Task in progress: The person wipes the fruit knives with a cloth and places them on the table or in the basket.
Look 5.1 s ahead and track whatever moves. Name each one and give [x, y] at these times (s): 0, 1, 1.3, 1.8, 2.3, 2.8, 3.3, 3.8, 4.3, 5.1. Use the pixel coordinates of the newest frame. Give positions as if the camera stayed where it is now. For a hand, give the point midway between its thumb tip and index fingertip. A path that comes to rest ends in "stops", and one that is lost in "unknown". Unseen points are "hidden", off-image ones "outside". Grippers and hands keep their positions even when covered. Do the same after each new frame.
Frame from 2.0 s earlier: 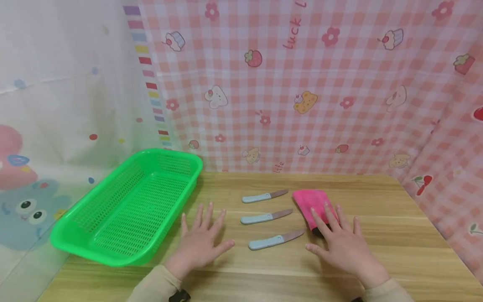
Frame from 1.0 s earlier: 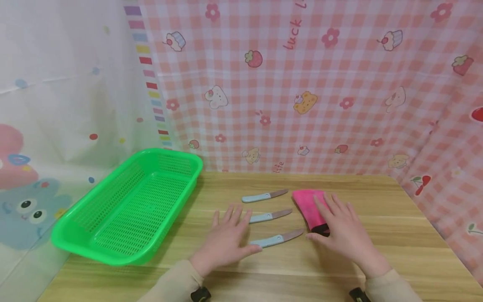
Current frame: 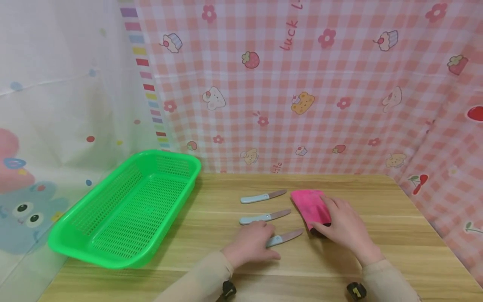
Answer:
fruit knife with light blue handle: [275, 240] [277, 246] [274, 239] [267, 221] [260, 214] [260, 215] [258, 215] [256, 214] [258, 220] [263, 216]
pink cloth with black trim: [312, 210] [313, 211] [313, 211] [313, 210] [309, 210] [308, 209] [305, 213] [301, 203] [276, 203] [279, 196]
left hand: [273, 244] [268, 243] [266, 239] [261, 224] [258, 212] [258, 213] [257, 212] [255, 210] [259, 213] [261, 213]
right hand: [312, 206] [311, 197] [312, 195] [308, 195] [303, 198] [301, 201] [302, 207] [297, 200] [277, 203] [278, 197]

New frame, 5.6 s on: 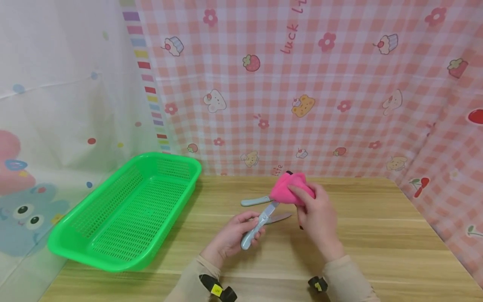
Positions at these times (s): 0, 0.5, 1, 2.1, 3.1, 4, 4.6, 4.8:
fruit knife with light blue handle: [263, 218] [259, 215] [258, 213] [264, 221] [265, 220] [255, 213] stops
pink cloth with black trim: [292, 191] [304, 189] [300, 190] [275, 202] [295, 192] [312, 184] [302, 187] [293, 191]
left hand: [260, 216] [256, 212] [256, 210] [264, 212] [262, 219] [252, 209] stops
right hand: [291, 193] [302, 190] [298, 192] [274, 206] [294, 197] [310, 189] [300, 193] [291, 197]

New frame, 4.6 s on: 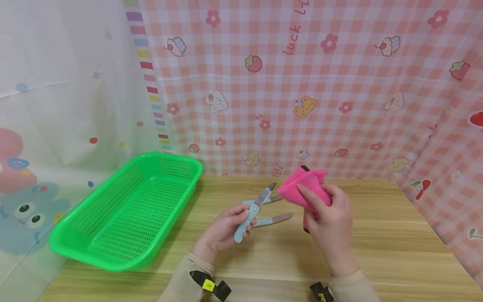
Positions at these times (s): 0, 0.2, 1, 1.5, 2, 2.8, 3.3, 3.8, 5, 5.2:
fruit knife with light blue handle: [254, 211] [255, 211] [262, 218] [263, 219] [263, 219] [252, 208] [248, 205] [255, 204] [258, 211] [259, 211]
pink cloth with black trim: [303, 188] [294, 191] [278, 201] [288, 196] [300, 191] [313, 186] [307, 188] [286, 196] [294, 195] [299, 193]
left hand: [252, 208] [254, 208] [260, 212] [260, 216] [260, 216] [251, 208] [247, 204] [250, 205] [256, 208] [255, 208]
right hand: [301, 194] [293, 198] [277, 206] [287, 201] [300, 195] [310, 191] [303, 193] [285, 202] [293, 200] [297, 198]

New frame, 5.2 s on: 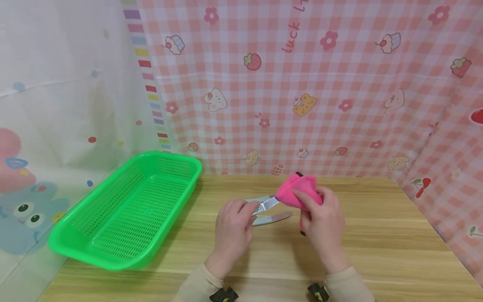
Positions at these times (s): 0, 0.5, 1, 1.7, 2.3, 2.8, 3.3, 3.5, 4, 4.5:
pink cloth with black trim: [298, 192] [306, 189] [304, 188] [282, 198] [282, 199] [283, 199] [286, 198] [287, 197] [296, 195] [310, 188]
right hand: [297, 197] [305, 193] [302, 194] [282, 203] [281, 204] [282, 204] [285, 203] [285, 202] [294, 199] [308, 192]

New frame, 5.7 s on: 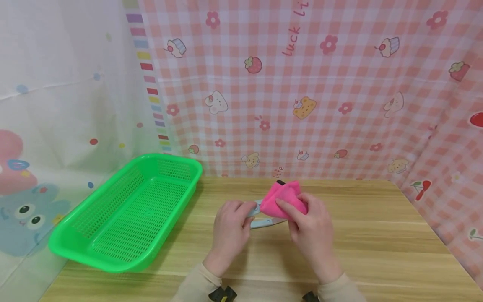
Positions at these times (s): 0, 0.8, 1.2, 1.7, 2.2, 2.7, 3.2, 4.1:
fruit knife with light blue handle: [256, 210] [258, 212] [258, 211] [255, 207] [251, 205] [215, 181] [158, 166] [132, 188]
pink cloth with black trim: [282, 200] [284, 201] [294, 197] [310, 190] stops
left hand: [253, 208] [255, 209] [255, 209] [252, 206] [247, 203] [220, 177] [173, 163] [140, 186]
right hand: [281, 205] [283, 206] [293, 202] [309, 195] stops

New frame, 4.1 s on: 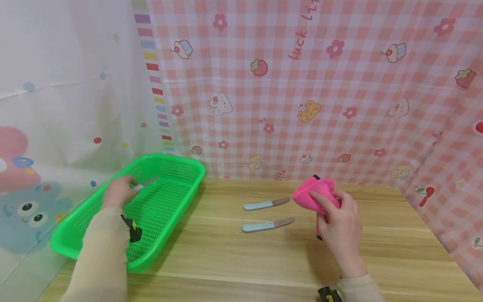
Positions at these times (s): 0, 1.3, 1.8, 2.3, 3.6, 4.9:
fruit knife with light blue handle: [138, 188] [134, 210] [129, 220] stops
pink cloth with black trim: [315, 195] [316, 196] [331, 194] [339, 192] [333, 195] [327, 195]
left hand: [142, 186] [138, 199] [158, 171] [196, 169] [269, 219] [265, 223]
right hand: [312, 200] [312, 200] [327, 196] [333, 196] [329, 197] [323, 198]

